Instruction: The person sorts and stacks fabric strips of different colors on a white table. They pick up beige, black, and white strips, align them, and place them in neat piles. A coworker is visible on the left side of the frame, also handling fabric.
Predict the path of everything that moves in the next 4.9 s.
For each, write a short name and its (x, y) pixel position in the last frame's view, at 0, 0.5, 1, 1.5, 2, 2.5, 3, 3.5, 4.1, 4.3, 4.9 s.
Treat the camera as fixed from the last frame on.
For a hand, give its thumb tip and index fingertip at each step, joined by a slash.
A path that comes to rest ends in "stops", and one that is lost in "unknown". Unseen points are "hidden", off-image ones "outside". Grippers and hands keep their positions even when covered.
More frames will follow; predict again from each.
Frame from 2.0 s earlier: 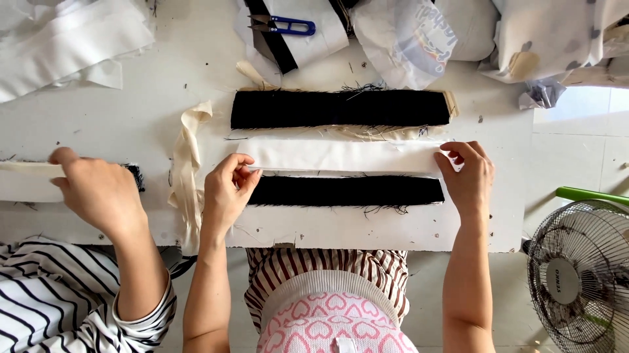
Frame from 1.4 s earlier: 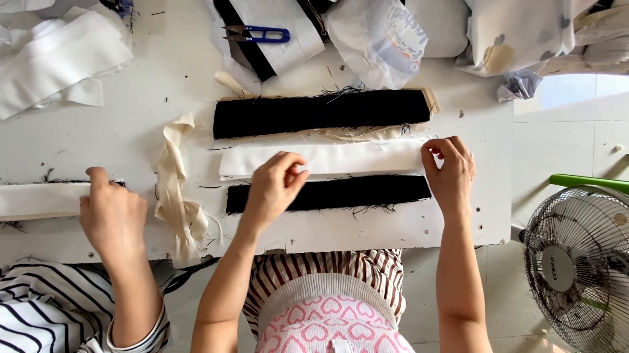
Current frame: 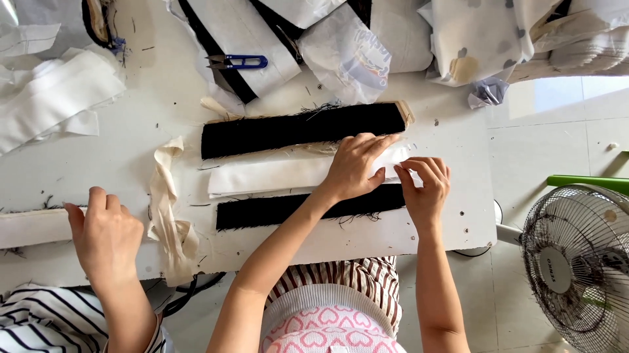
thin white fabric strip: (309, 174) (318, 175) (328, 178) (316, 210) (308, 209) (302, 208) (301, 206) (305, 207) (291, 217) stops
left hand: (382, 171)/(396, 139) (343, 183)/(344, 170) (237, 186)/(237, 184) (225, 217)/(222, 218) (221, 208)/(220, 207) (221, 212)/(220, 203) (149, 214)/(147, 209) (220, 213)/(220, 203) (203, 182)/(204, 184) (214, 148)/(210, 135) (224, 149)/(220, 139)
right hand: (397, 164)/(400, 166) (410, 169)/(412, 169) (428, 168)/(434, 166) (421, 191)/(424, 189) (413, 194)/(414, 194) (410, 196)/(410, 194) (407, 194)/(408, 193) (413, 194)/(414, 187) (407, 149)/(403, 146) (390, 126)/(389, 114) (384, 131)/(388, 126)

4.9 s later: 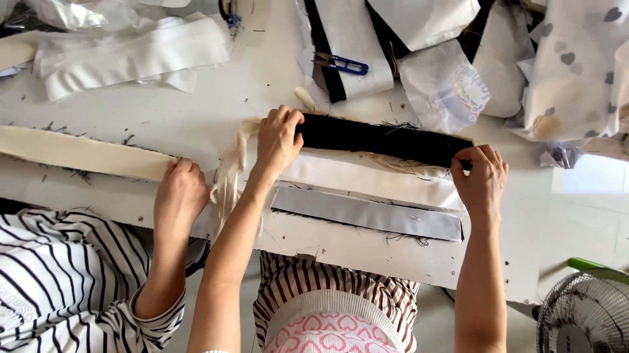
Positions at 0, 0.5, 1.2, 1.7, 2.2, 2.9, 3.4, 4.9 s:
black fabric strip: (383, 139) (387, 141) (397, 161) (389, 202) (385, 197) (381, 208) (377, 213) (372, 217)
left hand: (298, 137)/(299, 126) (303, 135)/(301, 134) (300, 144)/(301, 144) (295, 186)/(296, 182) (288, 187)/(291, 184) (281, 188)/(282, 184) (279, 195)/(279, 187) (283, 198)/(278, 199)
right hand: (454, 162)/(460, 158) (475, 159)/(480, 157) (504, 183)/(502, 185) (486, 221)/(499, 212) (485, 225)/(488, 223) (479, 234)/(495, 220) (472, 234)/(491, 221) (463, 233)/(469, 232)

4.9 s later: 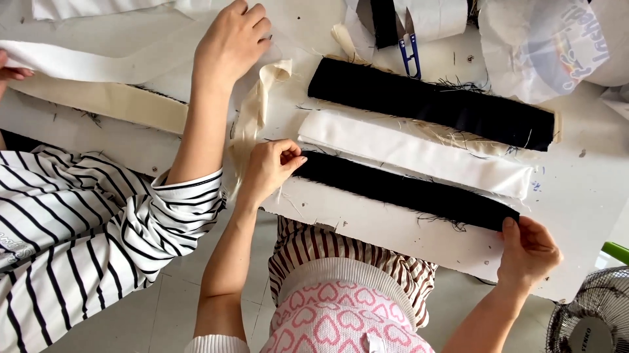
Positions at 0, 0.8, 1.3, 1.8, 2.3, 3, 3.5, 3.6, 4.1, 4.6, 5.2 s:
thin white fabric strip: (415, 154) (415, 154) (415, 154) (415, 154) (415, 154) (415, 154) (415, 154) (415, 154) (415, 154) (421, 157) (432, 171)
left hand: (305, 160)/(299, 161) (302, 161)/(296, 159) (300, 159)/(292, 159) (184, 119)/(197, 105) (304, 160)/(296, 155) (390, 202)/(384, 176) (388, 198)/(380, 171) (378, 184)/(369, 163) (376, 164)/(375, 154) (445, 178)/(473, 160) (322, 126)/(321, 125)
right hand: (509, 219)/(517, 219) (501, 219)/(508, 218) (525, 216)/(506, 221) (510, 222)/(507, 225) (510, 222)/(510, 221) (418, 181)/(414, 172) (443, 181)/(442, 173) (489, 181)/(487, 173) (517, 176)/(528, 174) (530, 208)/(526, 210) (553, 213)/(559, 212)

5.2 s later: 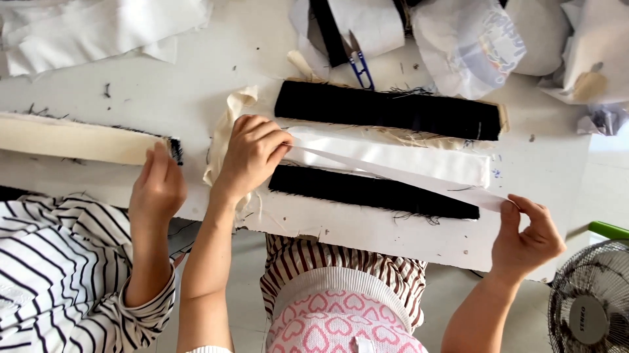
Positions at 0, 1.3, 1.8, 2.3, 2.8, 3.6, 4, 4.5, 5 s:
thin white fabric strip: (395, 174) (372, 193) (368, 194) (368, 194) (372, 195) (372, 195) (372, 195) (372, 195) hidden
black fabric strip: (387, 110) (387, 110) (387, 110) (387, 110) (387, 110) (387, 110) (402, 121) (405, 184) (380, 194)
left hand: (290, 145)/(289, 144) (282, 173)/(278, 173) (278, 172)/(278, 173) (280, 173)/(277, 172) (294, 131)/(291, 128) (300, 109)/(309, 81) (301, 109)/(304, 100) (287, 157)/(288, 149) (281, 175)/(279, 173)
right hand: (510, 198)/(515, 197) (474, 206)/(477, 204) (474, 206)/(477, 203) (494, 203)/(495, 198) (509, 140)/(512, 134) (512, 137)/(509, 139) (531, 166)/(526, 168) (526, 206)/(533, 203) (485, 209)/(489, 205)

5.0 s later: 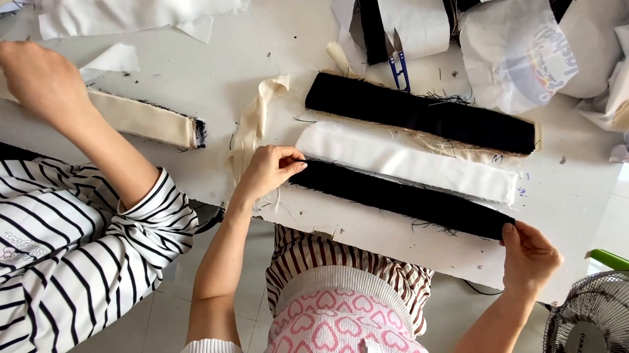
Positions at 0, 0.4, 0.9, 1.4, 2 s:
black fabric strip: (403, 197) (400, 197) (400, 198) (394, 198) (389, 195)
right hand: (507, 225)/(512, 222) (503, 224)/(508, 221) (502, 224)/(506, 221) (499, 224)/(504, 220) (497, 224)/(499, 223)

